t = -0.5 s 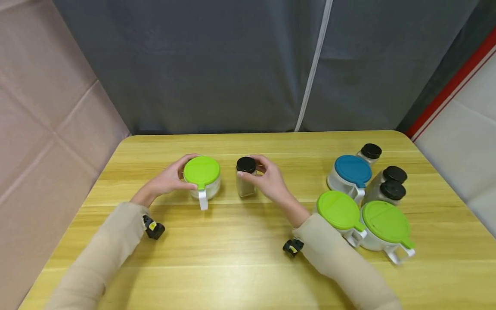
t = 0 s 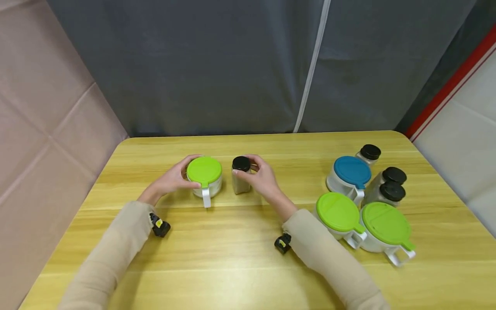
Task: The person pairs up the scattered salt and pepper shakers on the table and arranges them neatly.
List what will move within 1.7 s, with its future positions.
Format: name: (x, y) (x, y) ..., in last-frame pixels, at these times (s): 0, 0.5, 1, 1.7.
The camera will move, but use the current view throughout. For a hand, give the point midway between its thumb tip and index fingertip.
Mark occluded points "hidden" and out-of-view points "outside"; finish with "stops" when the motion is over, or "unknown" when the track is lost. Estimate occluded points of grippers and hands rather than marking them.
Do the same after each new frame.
green-lidded seasoning pot: (205, 177) (207, 174) (209, 171) (209, 167)
black-capped glass shaker: (242, 175) (236, 170) (235, 168) (234, 165)
left hand: (200, 170) (202, 166) (204, 164) (203, 161)
right hand: (237, 163) (232, 160) (230, 158) (230, 154)

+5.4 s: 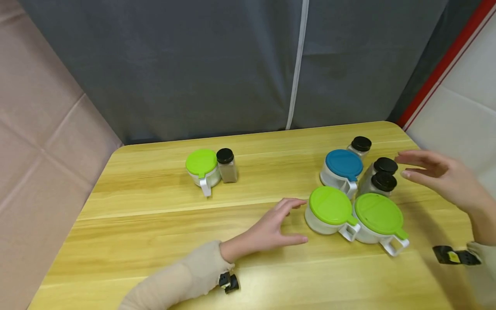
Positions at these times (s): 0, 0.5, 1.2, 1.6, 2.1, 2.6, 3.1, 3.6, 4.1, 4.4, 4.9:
green-lidded seasoning pot: (329, 211) (329, 211) (330, 211) (330, 210) (329, 211) (317, 217) (296, 216) (276, 215) (263, 214) (259, 211) (253, 204)
black-capped glass shaker: (379, 186) (379, 186) (378, 186) (379, 186) (379, 186) (381, 185) (392, 185) (406, 189) (420, 185) (420, 182) (406, 179)
left hand: (308, 220) (316, 212) (330, 207) (333, 207) (332, 209) (320, 212) (297, 212) (276, 210) (263, 209) (259, 206) (252, 198)
right hand: (405, 165) (406, 178) (390, 185) (387, 185) (387, 185) (391, 185) (404, 181) (420, 182) (435, 174) (437, 169) (422, 165)

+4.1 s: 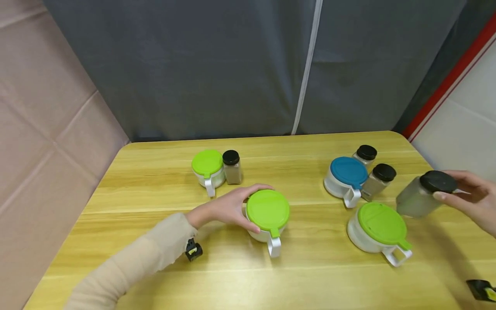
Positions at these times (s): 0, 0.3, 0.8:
green-lidded seasoning pot: (267, 216) (263, 213) (257, 206)
black-capped glass shaker: (425, 195) (426, 192) (411, 188)
left hand: (268, 211) (263, 208) (257, 201)
right hand: (440, 185) (442, 180) (428, 175)

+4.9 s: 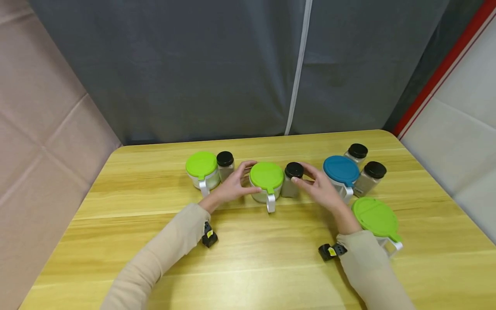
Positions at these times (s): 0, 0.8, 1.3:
black-capped glass shaker: (292, 180) (291, 173) (291, 169)
left hand: (258, 175) (258, 168) (258, 164)
right hand: (294, 171) (294, 161) (294, 157)

